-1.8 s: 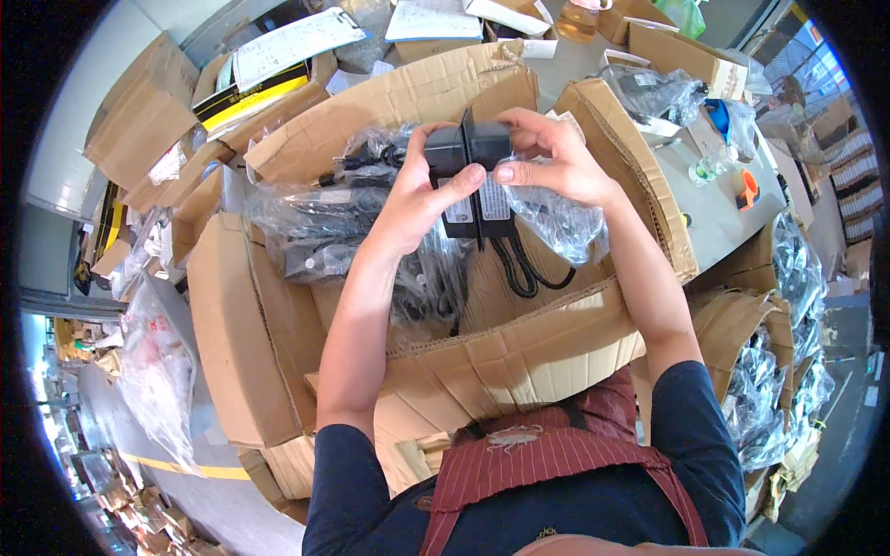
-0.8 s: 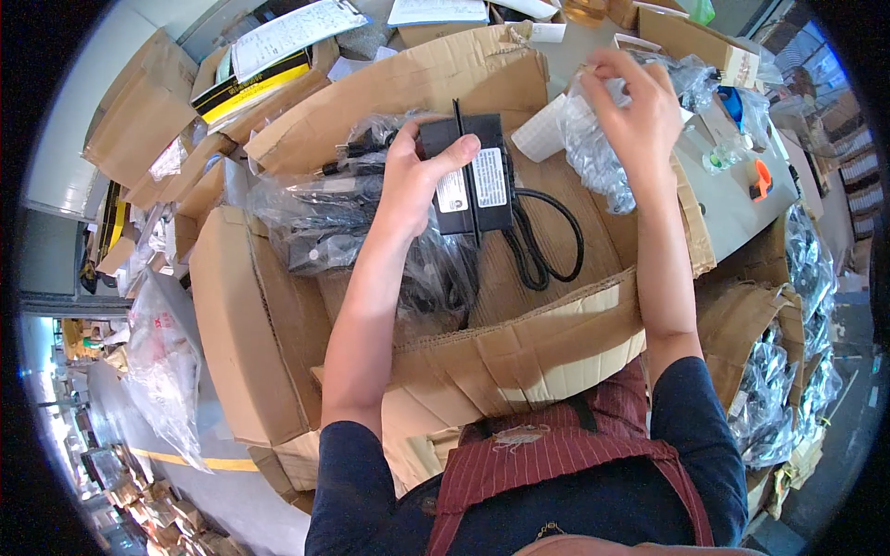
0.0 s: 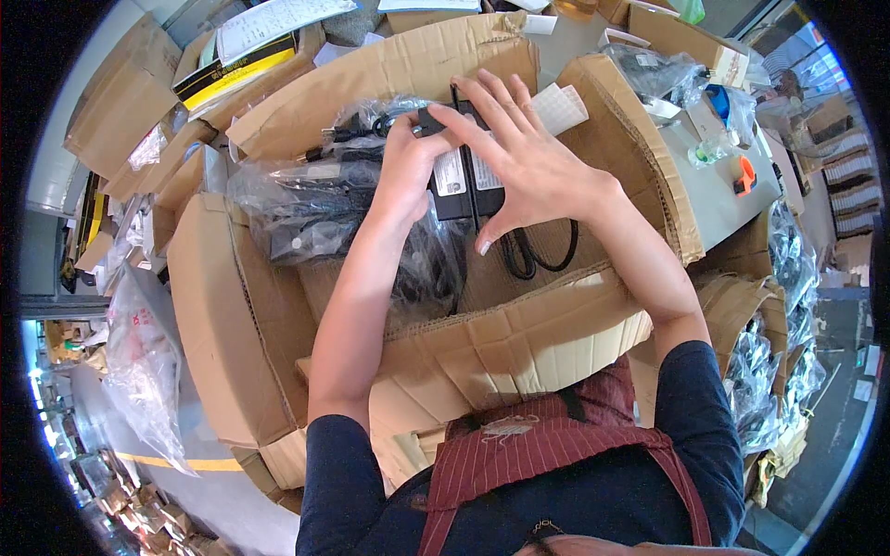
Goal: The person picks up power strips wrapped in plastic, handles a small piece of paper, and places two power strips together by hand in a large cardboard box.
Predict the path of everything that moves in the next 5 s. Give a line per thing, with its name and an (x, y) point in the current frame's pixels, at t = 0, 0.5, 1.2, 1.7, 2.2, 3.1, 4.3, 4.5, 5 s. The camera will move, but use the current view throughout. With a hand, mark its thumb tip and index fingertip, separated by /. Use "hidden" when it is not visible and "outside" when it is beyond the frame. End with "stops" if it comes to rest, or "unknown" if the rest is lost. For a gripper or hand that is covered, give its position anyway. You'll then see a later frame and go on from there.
black power unit with looped cord and round sticker: (485, 167) (492, 169) (487, 147) (501, 142) (510, 154) (440, 222) (448, 224) (440, 223) (441, 218)
black power unit with white label: (448, 170) (455, 165) (447, 156) (461, 152) (459, 159) (482, 205) stops
left hand: (461, 128)/(444, 114) (460, 134)/(453, 116) (475, 129)/(454, 106) (492, 127)/(454, 98) (499, 151)/(469, 88) (404, 209)/(442, 146) (399, 155)/(432, 147) (395, 162)/(429, 145) (394, 176)/(436, 140)
right hand: (486, 227)/(444, 104) (489, 219)/(454, 124) (502, 241)/(497, 135) (498, 220)/(491, 210) (490, 235)/(495, 217) (470, 290)/(503, 216) stops

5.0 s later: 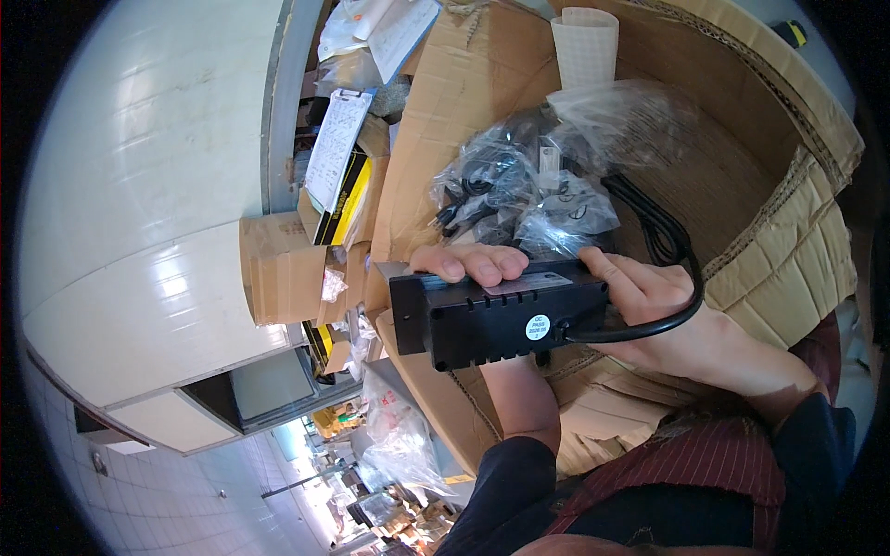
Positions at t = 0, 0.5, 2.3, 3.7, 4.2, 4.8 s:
black power unit with looped cord and round sticker: (506, 316) (495, 310) (463, 300) (460, 299) stops
left hand: (430, 330)/(444, 275) (459, 362)/(431, 265) (363, 312)/(352, 272) (369, 262)/(366, 264) (351, 311)/(378, 249) (412, 356)/(383, 251)
right hand: (593, 330)/(593, 248) (587, 329)/(591, 258) (581, 304)/(579, 219) (545, 341)/(562, 246) (548, 330)/(572, 233) (565, 319)/(561, 239)

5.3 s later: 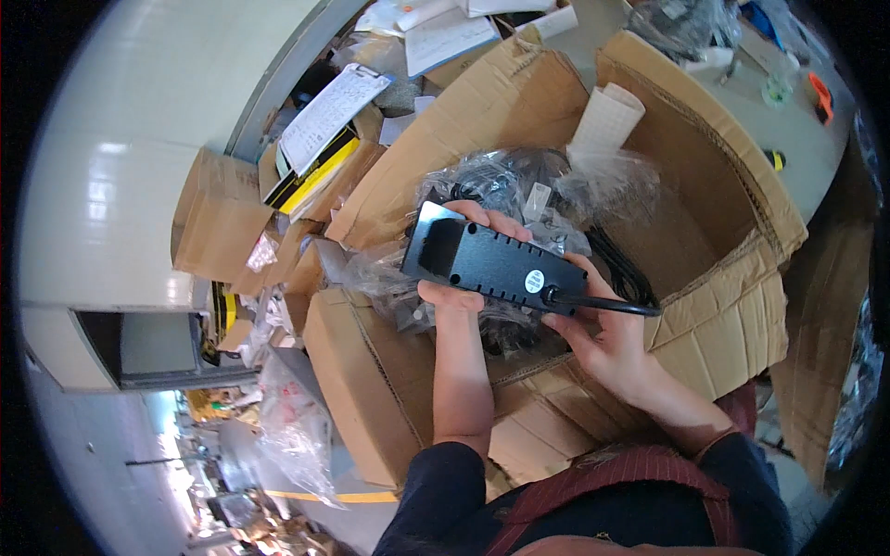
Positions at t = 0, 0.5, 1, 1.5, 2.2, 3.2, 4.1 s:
black power unit with looped cord and round sticker: (498, 264) (498, 272) (492, 281) (492, 286) (495, 281) (505, 261) (546, 213)
left hand: (471, 310)/(471, 218) (437, 313)/(475, 232) (441, 248)/(462, 236) (437, 248)/(465, 239) (442, 242)/(468, 237) (473, 314)/(480, 212) (517, 226)/(505, 186)
right hand: (551, 319)/(564, 255) (560, 317)/(574, 249) (556, 330)/(569, 257) (560, 337)/(564, 265) (558, 337)/(565, 261) (551, 326)/(564, 253) (575, 296)/(571, 261)

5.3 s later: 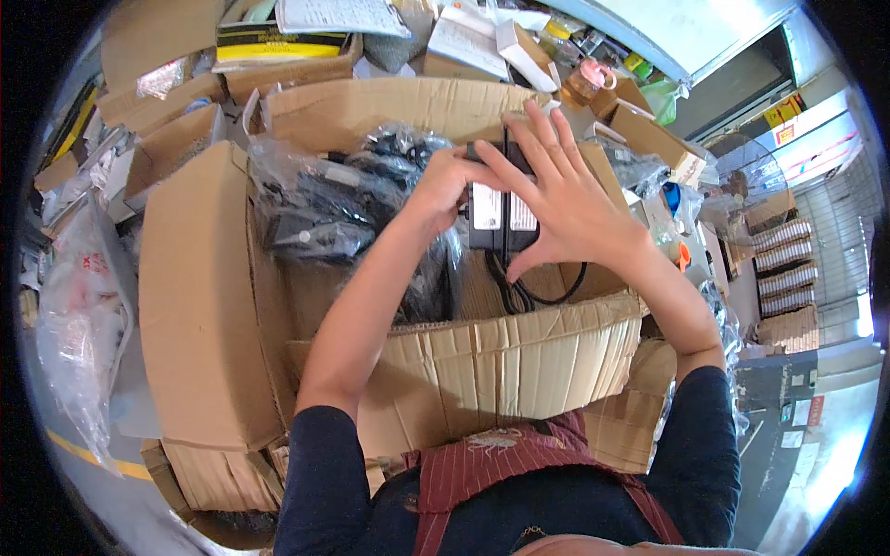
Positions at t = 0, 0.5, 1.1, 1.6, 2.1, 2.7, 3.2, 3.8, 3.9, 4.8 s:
left hand: (500, 180)/(503, 167) (483, 163)/(498, 162) (496, 174)/(503, 171) (490, 169)/(499, 165) (497, 175)/(503, 171) (497, 171)/(503, 167) (497, 172)/(501, 165) (492, 172)/(495, 162) (491, 171)/(495, 162) (523, 190)/(504, 157)
right hand: (517, 268)/(485, 145) (511, 247)/(468, 146) (519, 237)/(481, 154) (510, 246)/(468, 149) (517, 243)/(481, 154) (510, 244)/(480, 157) (505, 244)/(478, 158) (497, 260)/(477, 153) (497, 263)/(476, 153) (533, 250)/(511, 253)

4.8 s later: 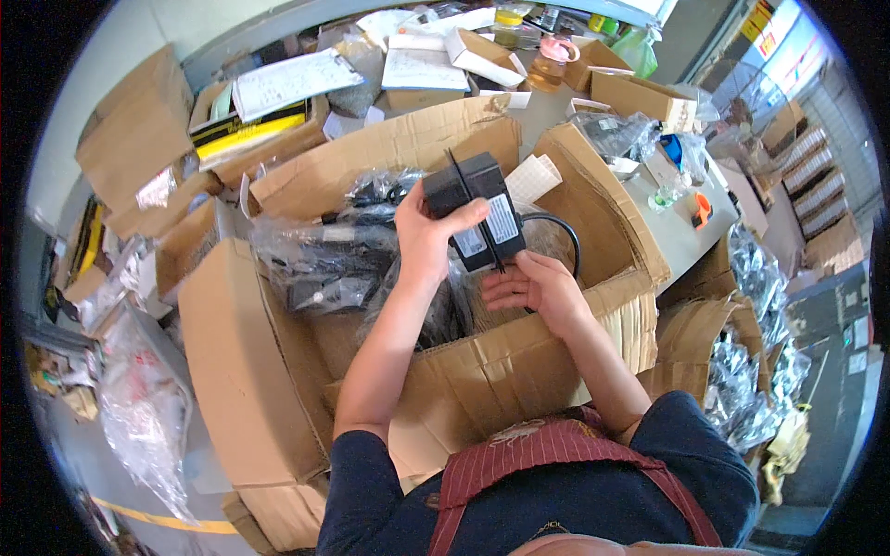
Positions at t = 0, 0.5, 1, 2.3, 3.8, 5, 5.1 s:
black power unit with looped cord and round sticker: (494, 206) (509, 268) (485, 345) (491, 330) (460, 348) (464, 340) (462, 340)
black power unit with white label: (460, 222) (464, 270) (467, 315) (466, 309) (448, 313) stops
left hand: (482, 209)/(460, 181) (499, 307)/(456, 237) (423, 372)/(418, 364) (427, 369)/(422, 358) (385, 389)/(378, 369) (396, 385)/(393, 368) (397, 382)/(394, 365)
right hand: (519, 258)/(500, 265) (554, 275)/(542, 266) (534, 302)/(526, 290) (542, 296)/(520, 274) (521, 314)/(519, 285) (520, 322)/(517, 290) (520, 328)/(516, 289)

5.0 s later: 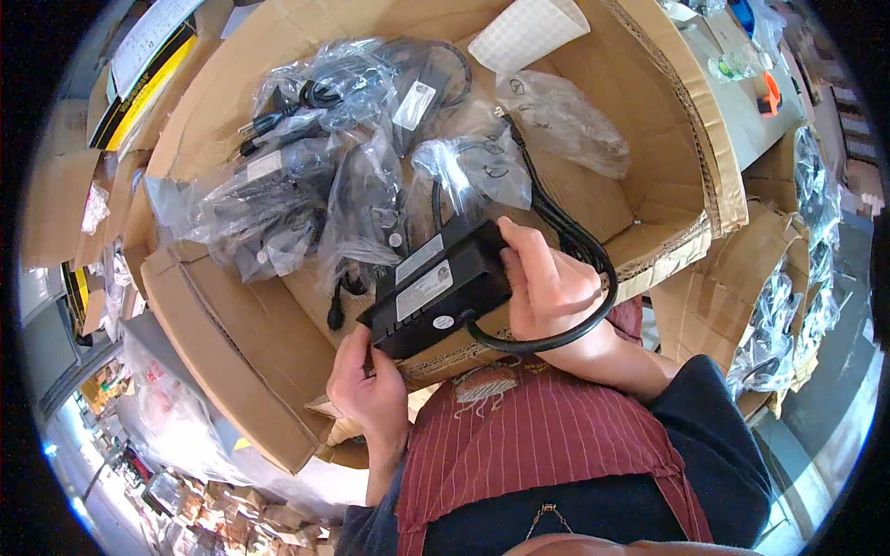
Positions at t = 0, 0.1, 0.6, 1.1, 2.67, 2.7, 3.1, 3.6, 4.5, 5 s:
black power unit with looped cord and round sticker: (439, 295) (437, 295) (430, 286) (436, 272) (438, 263) (438, 263) (432, 272) (427, 277) (439, 273) (438, 267)
left hand: (369, 349)/(362, 329) (369, 347)/(362, 327) (384, 338)/(361, 302) (388, 329)/(360, 293) (402, 312)/(389, 320) (401, 312)/(389, 319) (394, 320)/(380, 320) (387, 327)/(373, 325) (390, 327)/(379, 313) (388, 319)/(381, 319)
right hand: (518, 270)/(512, 225) (519, 278)/(511, 223) (523, 269)/(506, 216) (528, 261)/(511, 211) (527, 254)/(517, 213) (526, 254)/(515, 214) (515, 261)/(508, 223) (516, 268)/(517, 256) (524, 265)/(513, 230) (526, 255)/(521, 232)

